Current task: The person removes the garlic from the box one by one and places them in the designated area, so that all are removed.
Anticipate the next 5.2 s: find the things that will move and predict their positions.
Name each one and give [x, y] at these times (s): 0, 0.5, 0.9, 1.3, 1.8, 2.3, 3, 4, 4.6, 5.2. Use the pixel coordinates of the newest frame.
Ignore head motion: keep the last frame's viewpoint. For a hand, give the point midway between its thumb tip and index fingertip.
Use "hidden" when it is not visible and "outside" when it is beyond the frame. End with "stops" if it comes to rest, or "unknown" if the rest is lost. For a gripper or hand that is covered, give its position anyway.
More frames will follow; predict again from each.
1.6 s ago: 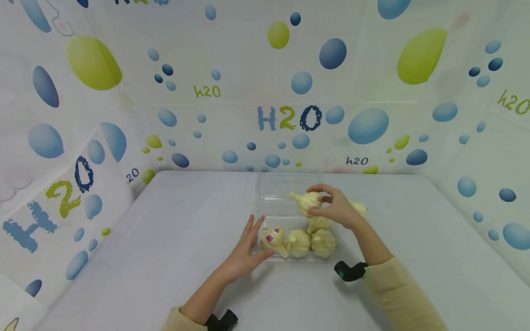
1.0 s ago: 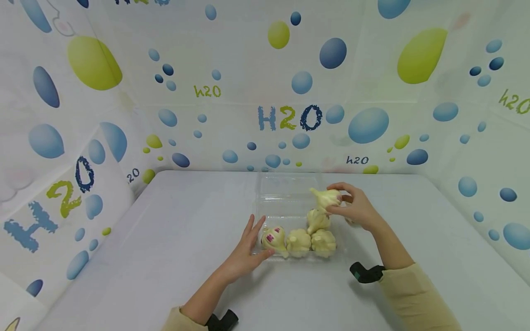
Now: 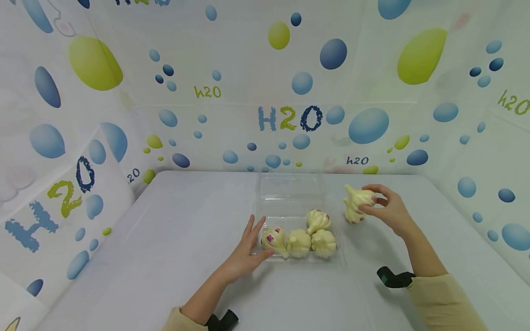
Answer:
white garlic bulb: [362, 200] [376, 201] [381, 202] [383, 204] [380, 208] [378, 209] [377, 210] [373, 206] stops
right hand: [355, 196] [367, 199] [375, 199] [377, 201] [373, 205] [371, 205] [368, 204] [370, 202] [370, 195] [369, 186]

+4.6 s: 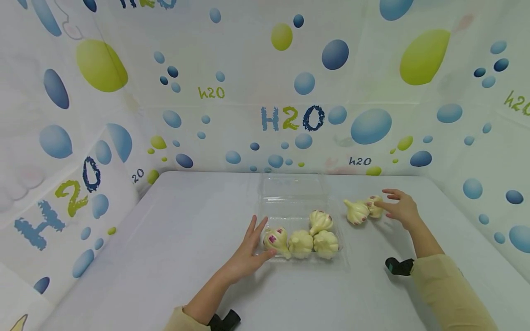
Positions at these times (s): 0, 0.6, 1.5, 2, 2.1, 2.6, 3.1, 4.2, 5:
right hand: [373, 196] [372, 187] [351, 188] [337, 193] [335, 195] [322, 201] [312, 210] [304, 220] [301, 221]

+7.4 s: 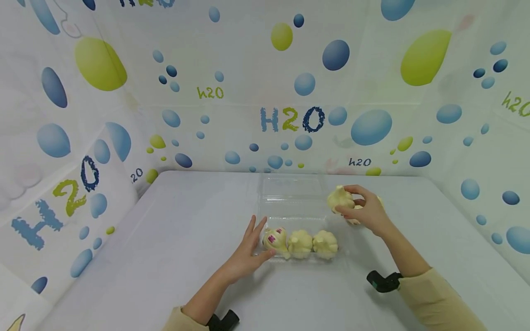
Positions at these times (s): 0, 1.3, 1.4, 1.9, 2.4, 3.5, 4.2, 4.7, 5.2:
white garlic bulb: [341, 201] [381, 195] [384, 195] [395, 198] [401, 202] [397, 209] stops
right hand: [333, 198] [375, 191] [378, 191] [388, 193] [394, 196] [388, 205] stops

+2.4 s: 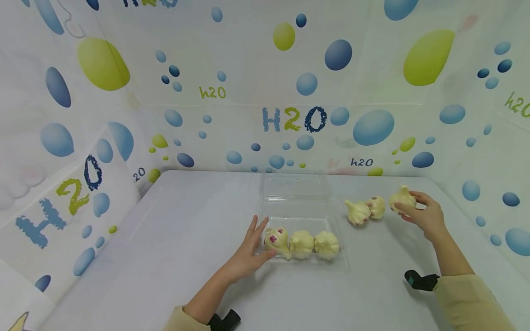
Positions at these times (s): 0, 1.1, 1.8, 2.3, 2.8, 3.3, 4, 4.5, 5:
right hand: [396, 197] [390, 206] [389, 208] [389, 207] [391, 206] [398, 197] [390, 192] [374, 192] [355, 196]

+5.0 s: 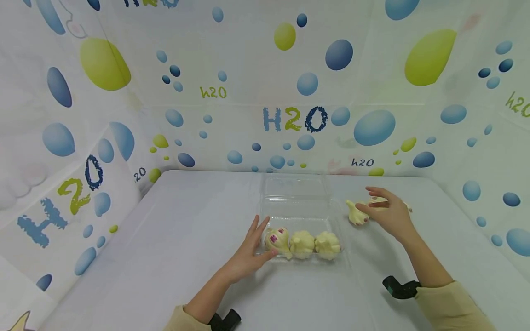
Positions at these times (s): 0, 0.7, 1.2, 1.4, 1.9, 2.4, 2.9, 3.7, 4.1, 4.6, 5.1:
garlic bulb with purple spots: [277, 241] [277, 241] [277, 241] [277, 241] [277, 241] [277, 241] [277, 241] [277, 239] [277, 239] [277, 236] [277, 229]
right hand: [356, 196] [331, 202] [312, 205] [306, 206] [292, 209] [282, 214] [274, 222] [266, 234] [266, 238] [265, 236] [265, 229]

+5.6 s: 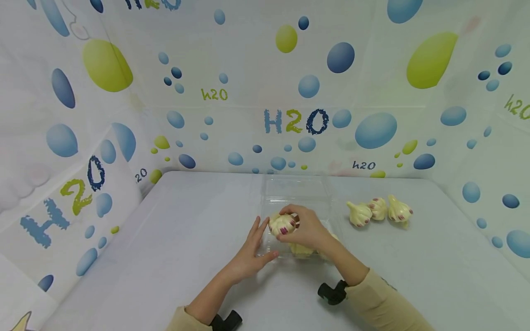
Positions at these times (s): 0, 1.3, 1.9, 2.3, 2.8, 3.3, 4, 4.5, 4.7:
garlic bulb with purple spots: [282, 225] [316, 206] [339, 203] [355, 202] [369, 203] [377, 213] [373, 227] [370, 231] [369, 233]
right hand: [271, 227] [306, 206] [331, 201] [346, 200] [359, 199] [365, 210] [366, 226] [362, 231] [361, 234]

